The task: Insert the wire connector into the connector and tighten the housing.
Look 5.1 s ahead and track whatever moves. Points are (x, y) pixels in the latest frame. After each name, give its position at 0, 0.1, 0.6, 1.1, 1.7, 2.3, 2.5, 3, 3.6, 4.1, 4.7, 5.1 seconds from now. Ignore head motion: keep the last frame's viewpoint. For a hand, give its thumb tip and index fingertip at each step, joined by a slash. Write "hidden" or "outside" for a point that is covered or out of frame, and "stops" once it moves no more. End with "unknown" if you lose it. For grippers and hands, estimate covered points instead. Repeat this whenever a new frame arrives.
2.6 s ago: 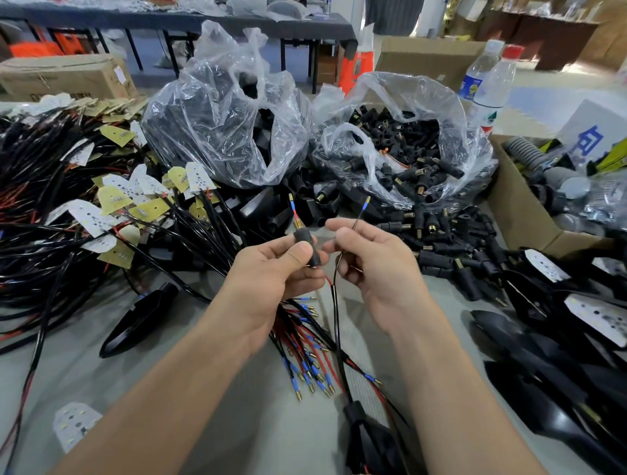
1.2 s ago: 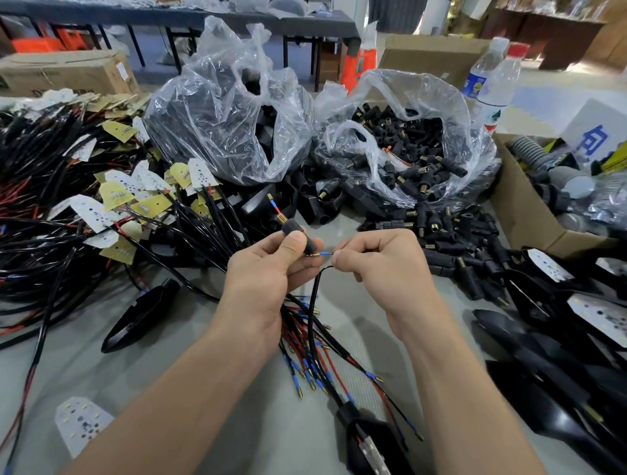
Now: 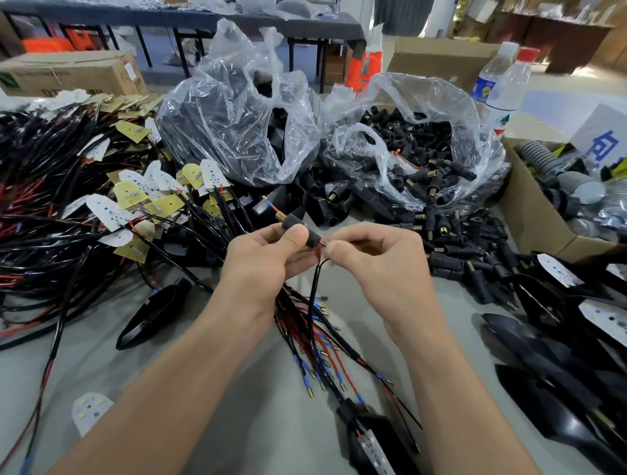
black rubber connector stem: (302, 231) (299, 232) (304, 232) (297, 228) (313, 240) (358, 265) (365, 284) (371, 313) (342, 282) (355, 255) (370, 242) (377, 247)
black plastic lamp housing: (377, 446) (376, 444) (374, 446) (378, 452) (373, 453) (382, 473) (367, 471) (296, 405) (273, 351) (308, 293) (318, 269) (319, 270)
wire with LED board: (312, 309) (312, 308) (320, 318) (340, 319) (326, 324) (352, 348) (345, 355) (404, 272) (363, 254) (408, 217) (428, 222) (446, 225)
left hand: (302, 231)/(310, 232) (300, 231)/(308, 233) (305, 232)/(313, 233) (299, 226)/(308, 229) (320, 241)/(324, 236) (362, 269)/(373, 286) (364, 286)/(383, 309) (368, 322)/(371, 343) (342, 288)/(354, 308) (325, 253)/(340, 263) (329, 271)/(345, 250) (341, 275)/(348, 250)
right hand: (328, 248)/(327, 245) (336, 250)/(333, 249) (334, 251)/(329, 258) (331, 251)/(322, 258) (336, 263)/(320, 245) (363, 220)/(352, 231) (380, 216)/(368, 223) (450, 216)/(437, 219) (353, 237)/(349, 223) (358, 237)/(367, 235) (374, 219)/(378, 237) (383, 206)/(390, 250)

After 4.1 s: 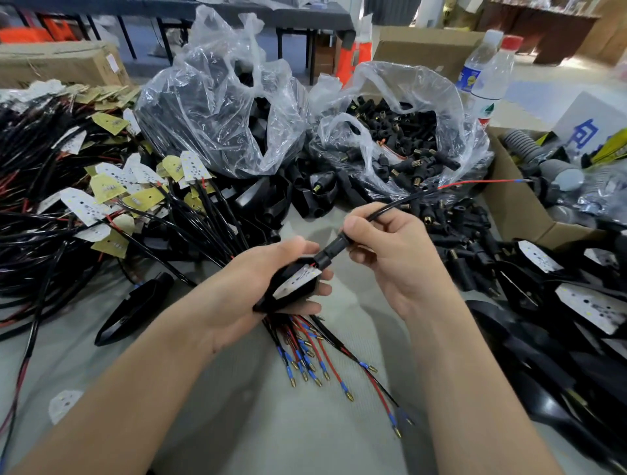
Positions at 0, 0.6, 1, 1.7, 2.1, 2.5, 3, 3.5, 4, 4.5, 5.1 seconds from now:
black rubber connector stem: (338, 245) (353, 232) (359, 236) (340, 247) (331, 250) (331, 245) (361, 234) (363, 231) (425, 229) hidden hidden
black plastic lamp housing: (291, 284) (301, 260) (300, 261) (302, 268) (296, 269) (295, 266) (319, 251) (322, 251) (352, 235) (499, 274) (507, 268)
wire with LED board: (390, 206) (409, 210) (426, 213) (401, 210) (394, 209) (394, 206) (434, 204) (438, 197) (549, 187) hidden hidden
left hand: (307, 243)/(324, 254) (312, 262)/(327, 240) (323, 265)/(330, 240) (311, 266)/(329, 248) (301, 271)/(323, 249) (303, 271)/(321, 243) (311, 262)/(317, 236) (314, 260)/(325, 241) (344, 238)/(363, 248) (553, 265)/(526, 276) (502, 268)/(518, 266)
right hand: (341, 227)/(349, 225) (357, 208)/(360, 226) (364, 195)/(372, 239) (331, 208)/(351, 240) (329, 219)/(344, 248) (334, 221)/(341, 250) (371, 209)/(367, 237) (374, 206)/(360, 235) (449, 195)/(494, 270) outside (597, 305)/(597, 263)

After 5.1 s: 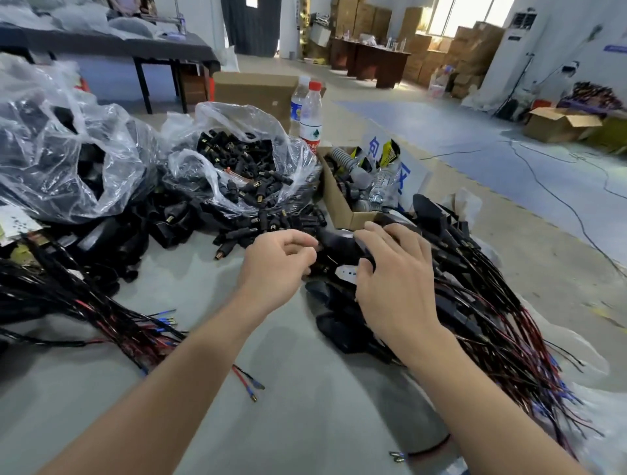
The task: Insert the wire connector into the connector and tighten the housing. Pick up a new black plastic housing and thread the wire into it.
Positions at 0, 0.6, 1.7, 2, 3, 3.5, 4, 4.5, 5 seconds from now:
wire with LED board: hidden hidden (222, 235) (216, 247) (234, 237) (240, 236) (215, 249) (184, 279) (191, 256)
black plastic lamp housing: hidden hidden hidden hidden hidden (162, 222) (154, 275) (100, 255) (105, 257)
left hand: (311, 251)/(320, 248) (165, 288)/(162, 278) (173, 280)/(178, 260) (196, 289)/(200, 291) (178, 231)/(166, 219) (140, 194)/(147, 213) (177, 232)/(184, 238) (109, 208)/(123, 218) (92, 201)/(127, 208)
right hand: (366, 262)/(361, 235) (189, 292)/(182, 278) (221, 231)/(209, 234) (219, 227)/(215, 228) (222, 239)/(220, 240) (226, 240)/(226, 242) (207, 246)/(203, 273) (200, 301)/(221, 321) (205, 300)/(202, 310)

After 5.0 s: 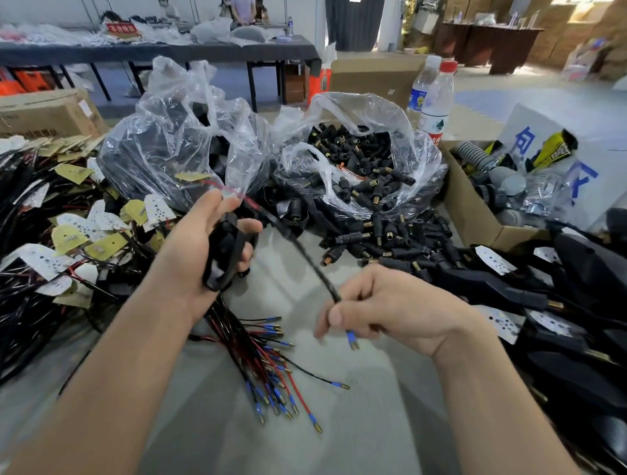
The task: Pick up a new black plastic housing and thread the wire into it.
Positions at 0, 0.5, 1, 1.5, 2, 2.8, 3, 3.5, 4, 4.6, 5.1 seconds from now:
wire with LED board: (313, 266) (354, 227) (380, 222) (387, 234) (372, 238) (361, 236) (359, 236) (298, 249) (232, 230) (291, 273) (295, 268)
black plastic lamp housing: (224, 253) (304, 319) (337, 277) (327, 231) (339, 244) (326, 232) (313, 223) (360, 243) (379, 236) (353, 252) (345, 254)
left hand: (219, 195)/(247, 204) (300, 272)/(329, 281) (304, 263)/(304, 256) (302, 267)/(289, 247) (323, 276)/(318, 248) (281, 261)/(284, 242) (278, 265)/(285, 239) (255, 256)/(268, 239) (142, 230)/(168, 208) (310, 269)/(311, 257) (297, 265)/(310, 263)
right hand: (324, 321)/(322, 335) (330, 264)/(340, 264) (354, 247)/(359, 236) (340, 246)/(350, 251) (315, 260)/(320, 260) (357, 251)/(391, 242) (329, 258)/(344, 260) (354, 255)/(351, 228) (374, 247)/(372, 238) (352, 253)/(349, 249) (344, 257)/(343, 237)

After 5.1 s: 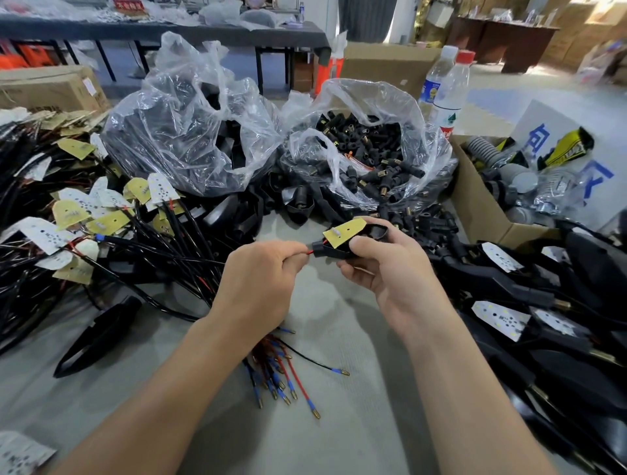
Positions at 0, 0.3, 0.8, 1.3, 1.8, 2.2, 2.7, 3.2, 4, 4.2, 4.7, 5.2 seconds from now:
wire with LED board: (299, 255) (295, 250) (294, 233) (300, 256) (284, 248) (294, 268) (265, 259) (300, 265) (260, 238) (253, 257) (279, 266) (302, 297)
black plastic lamp housing: (350, 244) (339, 249) (338, 236) (354, 238) (360, 263) (331, 293) hidden hidden hidden hidden (462, 394) (362, 416)
left hand: (301, 252)/(313, 251) (292, 240)/(299, 263) (292, 232)/(297, 246) (325, 254)/(330, 236) (290, 249)/(295, 237) (307, 269)/(315, 271) (238, 254)/(247, 250) (281, 261)/(293, 255) (172, 177)/(203, 182) (131, 169)/(161, 175) (256, 204)/(276, 210) (271, 218)/(283, 217)
right hand: (349, 246)/(349, 226) (344, 253)/(338, 236) (346, 234)/(341, 231) (359, 239)/(375, 222) (357, 264)/(359, 248) (333, 279)/(313, 246) (336, 270)/(325, 281) (303, 272)/(302, 266) (303, 263)/(316, 283) (305, 290)/(324, 304) (274, 284)/(271, 302) (289, 266)/(272, 274)

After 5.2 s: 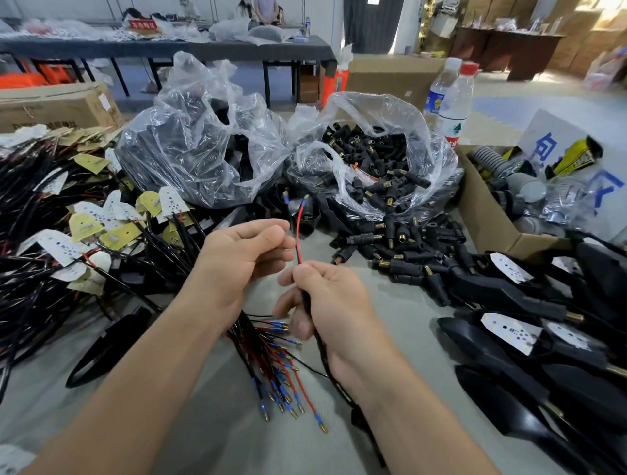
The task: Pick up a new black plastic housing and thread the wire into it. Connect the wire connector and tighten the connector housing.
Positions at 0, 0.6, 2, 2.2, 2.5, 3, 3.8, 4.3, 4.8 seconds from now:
wire with LED board: (310, 309) (294, 338) (300, 370) (300, 371) (302, 361) (310, 340) (305, 340) (319, 329) (323, 328)
black plastic lamp housing: (370, 431) (397, 446) (397, 447) (397, 447) (397, 447) (397, 447) (397, 447) (373, 418) (369, 420)
black rubber connector stem: hidden hidden (356, 253) (355, 254) (343, 256) (342, 261) (335, 262) (334, 262) (338, 267)
left hand: (278, 230)/(291, 229) (286, 255)/(290, 253) (307, 266)/(317, 266) (307, 266)/(316, 264) (326, 268)/(320, 238) (321, 278)/(322, 279) (331, 275)/(329, 248) (322, 272)/(328, 253) (307, 247)/(310, 247)
right hand: (296, 278)/(279, 286) (303, 273)/(295, 277) (372, 248)/(377, 239) (372, 251)/(376, 240) (359, 254)/(362, 245) (359, 260)/(360, 252) (353, 255)/(348, 250) (376, 235)/(365, 225) (351, 249)/(332, 253)

